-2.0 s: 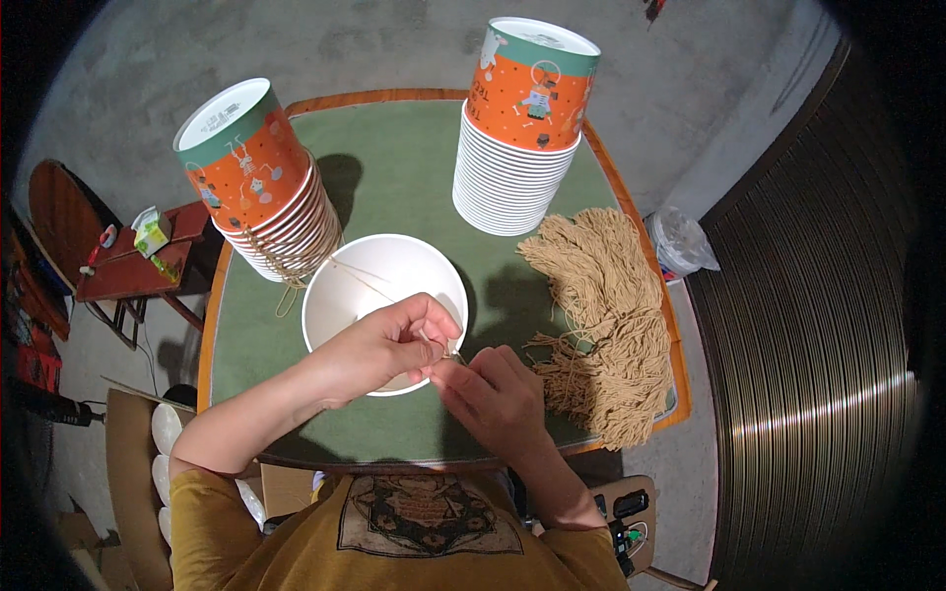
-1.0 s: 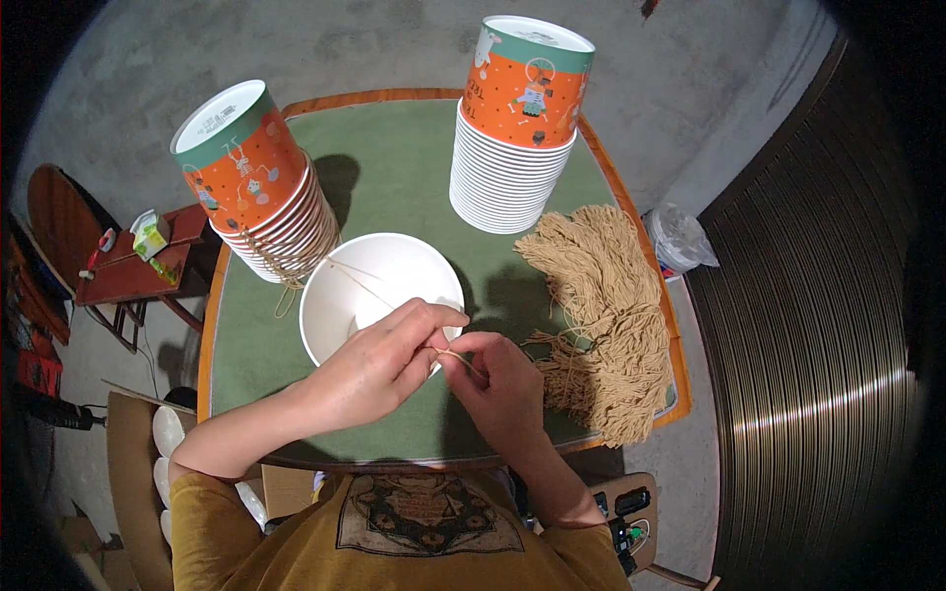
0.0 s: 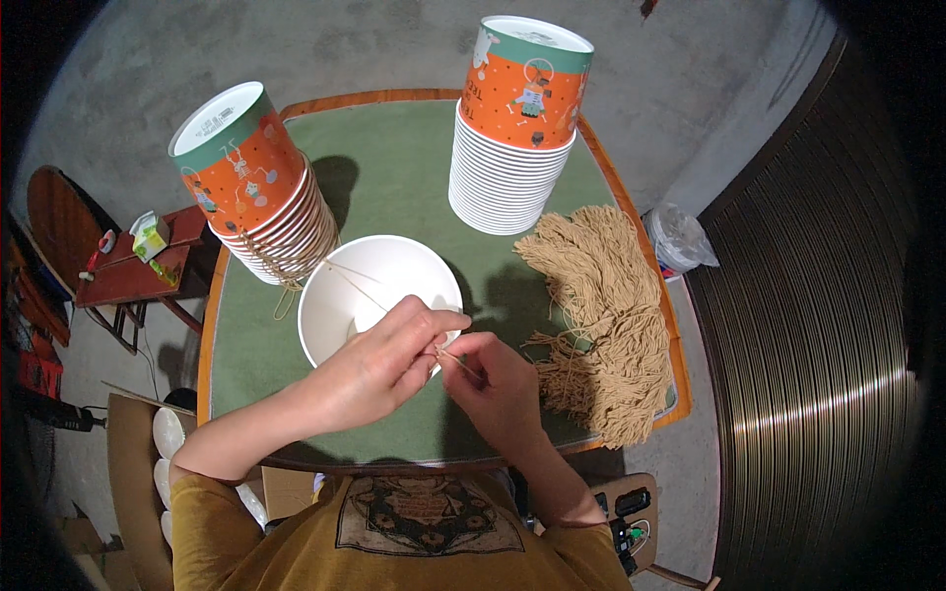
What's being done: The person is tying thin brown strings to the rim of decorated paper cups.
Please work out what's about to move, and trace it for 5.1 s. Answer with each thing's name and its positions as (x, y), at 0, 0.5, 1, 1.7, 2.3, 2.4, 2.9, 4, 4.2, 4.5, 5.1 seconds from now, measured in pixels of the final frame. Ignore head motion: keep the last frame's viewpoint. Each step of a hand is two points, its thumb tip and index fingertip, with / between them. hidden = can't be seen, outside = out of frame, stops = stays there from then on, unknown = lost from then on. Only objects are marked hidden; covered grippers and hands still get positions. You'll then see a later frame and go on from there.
thin brown string: (384, 307) (381, 306) (388, 313) (389, 313) (383, 307) (385, 307) (390, 311) (393, 308) (393, 315) (397, 310) (395, 336)
left hand: (430, 363)/(458, 329) (430, 369)/(436, 359) (429, 371)/(429, 357) (427, 372)/(424, 356) (437, 363)/(446, 311) (434, 363)/(445, 313) (434, 368)/(450, 316) (437, 373)/(436, 361) (425, 380)/(436, 362) (413, 382)/(433, 358) (390, 393)/(391, 395)
right hand: (444, 365)/(456, 353) (442, 375)/(454, 367) (443, 376)/(455, 373) (446, 375)/(457, 365) (449, 368)/(460, 358) (449, 369)/(460, 362) (450, 365)/(458, 361) (440, 386)/(455, 373) (437, 385)/(451, 376) (433, 397)/(446, 387) (423, 422)/(434, 412)

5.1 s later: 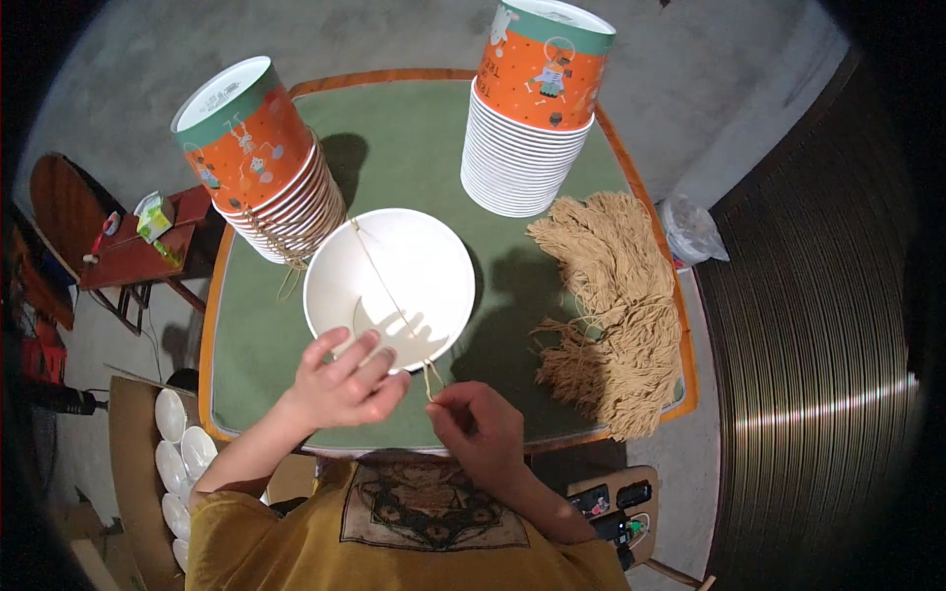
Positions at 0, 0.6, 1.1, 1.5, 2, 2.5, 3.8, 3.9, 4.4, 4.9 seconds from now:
orange and green paper cup: (389, 290) (392, 284) (424, 280) (426, 275) (430, 273) (420, 226) (238, 111) (240, 115) (248, 132) (244, 128)
thin brown string: (404, 318) (417, 331) (444, 322) (434, 316) (501, 239) (494, 117) (314, 168) (316, 172) (326, 190) hidden
left hand: (397, 376)/(398, 379) (399, 392)/(410, 394) (394, 360)/(411, 362) (386, 346)/(403, 349) (373, 327)/(359, 278) (338, 339)/(291, 246) (194, 168)/(195, 112) (198, 171)/(199, 116) (214, 186)/(212, 138) (220, 254)/(230, 254)
right hand: (431, 407)/(442, 397) (410, 415)/(417, 411) (409, 423)/(414, 424) (412, 429)/(406, 421) (521, 303)/(526, 281) (505, 132)/(468, 131) (287, 132)/(317, 96) (291, 140)/(319, 102) (314, 172)/(323, 134) (559, 55)/(574, 21)

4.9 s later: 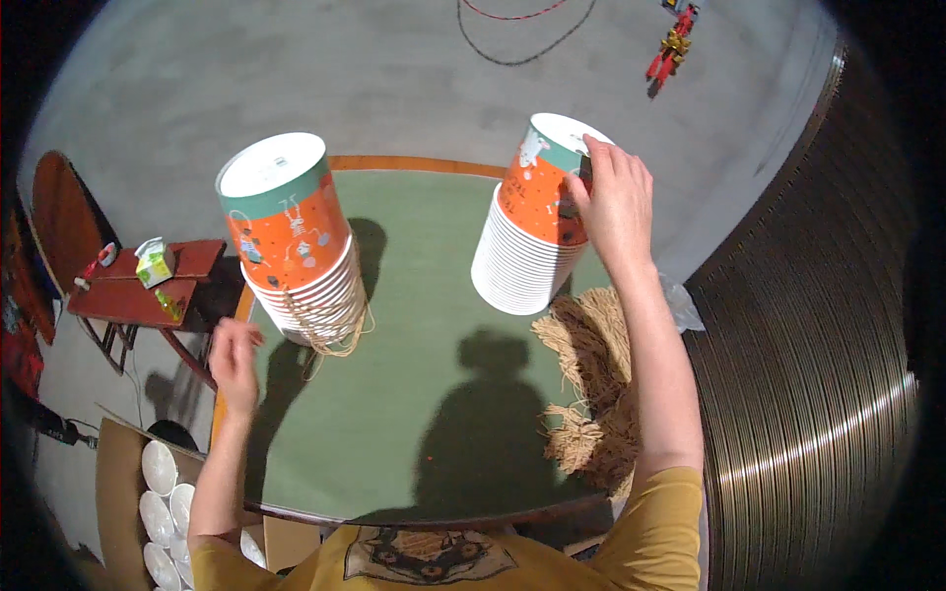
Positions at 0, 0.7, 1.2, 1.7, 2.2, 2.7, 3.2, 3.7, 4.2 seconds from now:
orange and green paper cup: (551, 180) (590, 124) (660, 259) (461, 351) (420, 348) stops
left hand: (246, 332)/(255, 332) (466, 316)/(465, 287) (506, 370)/(518, 311) (446, 393)/(459, 374) (405, 416)/(430, 397) (400, 432)/(417, 407) (457, 475)/(477, 447) (431, 469)/(434, 466) (447, 461)/(443, 454)
right hand: (569, 178)/(585, 147) (652, 123)/(661, 114) (708, 342)/(710, 341) (598, 403)/(604, 395) (593, 412)/(592, 407) (589, 413)/(586, 409) (546, 436)/(546, 423) (483, 456)/(485, 446) (462, 454)/(457, 442)

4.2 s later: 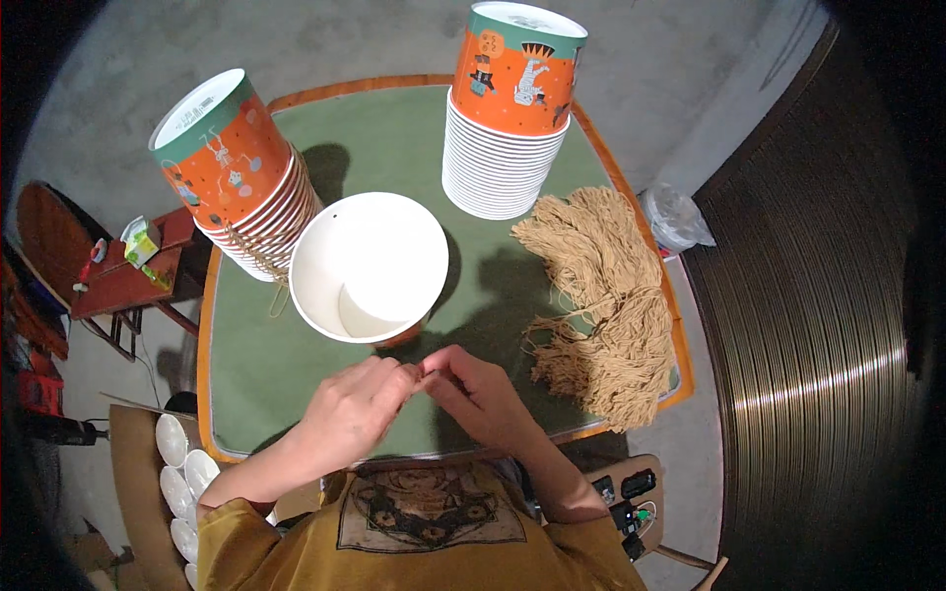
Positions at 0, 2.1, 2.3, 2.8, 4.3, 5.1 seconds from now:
thin brown string: (420, 381) (424, 360) (423, 352) (422, 329) (425, 284) (443, 294)
left hand: (412, 390)/(405, 383) (415, 359)/(417, 339) (413, 358)/(410, 342) (408, 345)/(402, 318) (407, 288)/(397, 284) (428, 298)/(430, 301)
right hand: (430, 381)/(424, 367) (428, 366)/(439, 369) (427, 358)/(435, 358) (425, 336)/(435, 332) (439, 317)/(446, 300) (455, 321)/(464, 315)

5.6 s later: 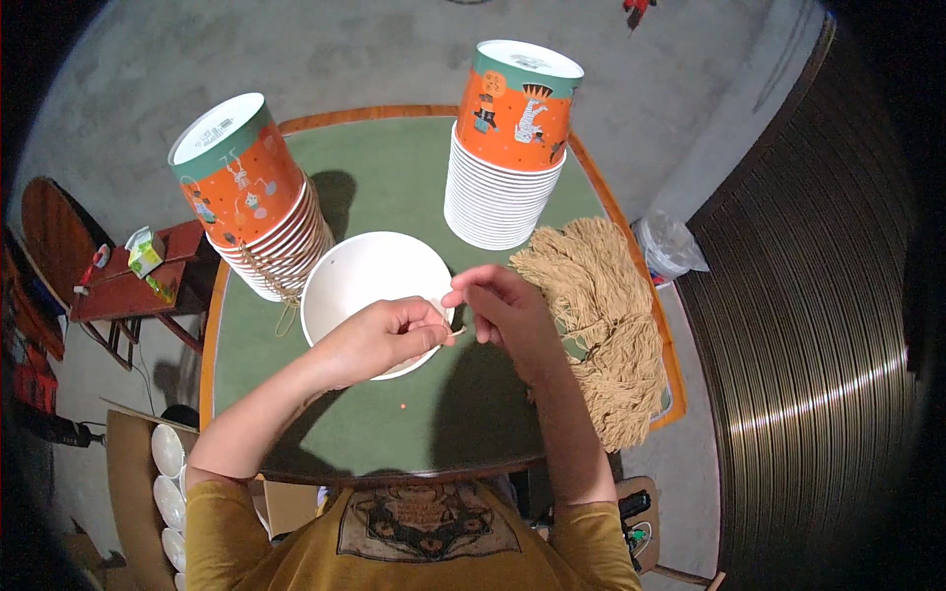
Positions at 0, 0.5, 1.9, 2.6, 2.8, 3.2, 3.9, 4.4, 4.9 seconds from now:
thin brown string: (458, 331) (453, 321) (457, 340) (444, 346) (444, 348) (436, 339) (450, 349) (439, 343) (439, 360)
left hand: (439, 334)/(444, 342) (441, 331)/(441, 341) (434, 334)/(441, 313) (423, 337)/(419, 330) (420, 340)/(417, 334) (425, 343)/(427, 315) (428, 345)/(434, 310) (427, 340)/(438, 315) (429, 347)/(430, 334)
right hand: (463, 293)/(450, 288) (437, 347)/(452, 340) (442, 335)/(449, 327) (433, 345)/(443, 340) (430, 350)/(443, 340) (443, 341)/(446, 338) (439, 350)/(455, 336) (449, 347)/(453, 341) (448, 366)/(450, 368)

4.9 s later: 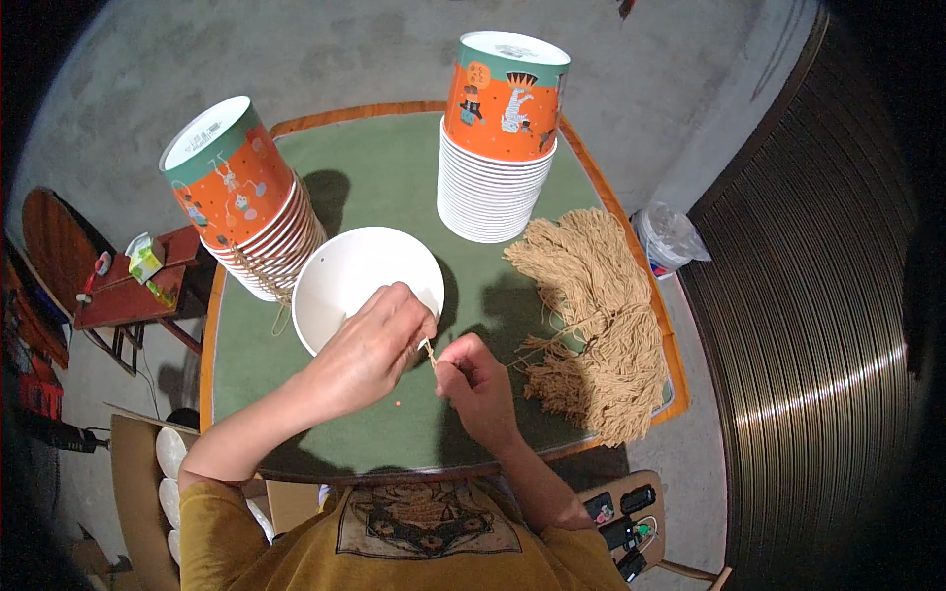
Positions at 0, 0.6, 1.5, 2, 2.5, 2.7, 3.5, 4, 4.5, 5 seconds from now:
orange and green paper cup: (368, 293) (366, 293) (365, 291) (393, 276) (380, 277) (382, 275) (392, 319) (374, 321) stops
thin brown string: (432, 356) (424, 354) (405, 393) (384, 402) (372, 404) (367, 404) (460, 304) (426, 312) (453, 311) (450, 309)
left hand: (420, 343)/(421, 330) (413, 346)/(416, 330) (396, 379)/(410, 384) (375, 355)/(390, 357) (359, 345)/(373, 348) (357, 343)/(378, 347) (343, 307)/(326, 318) (436, 414)/(421, 357) (436, 429)/(441, 418) (419, 427)/(409, 413)
right hand: (442, 361)/(443, 364) (426, 365)/(440, 365) (409, 421)/(415, 421) (388, 437)/(391, 433) (382, 440)/(383, 433) (375, 444)/(378, 435) (605, 326)/(584, 329) (500, 296)/(487, 284) (500, 344)/(503, 325) (441, 424)/(444, 417)

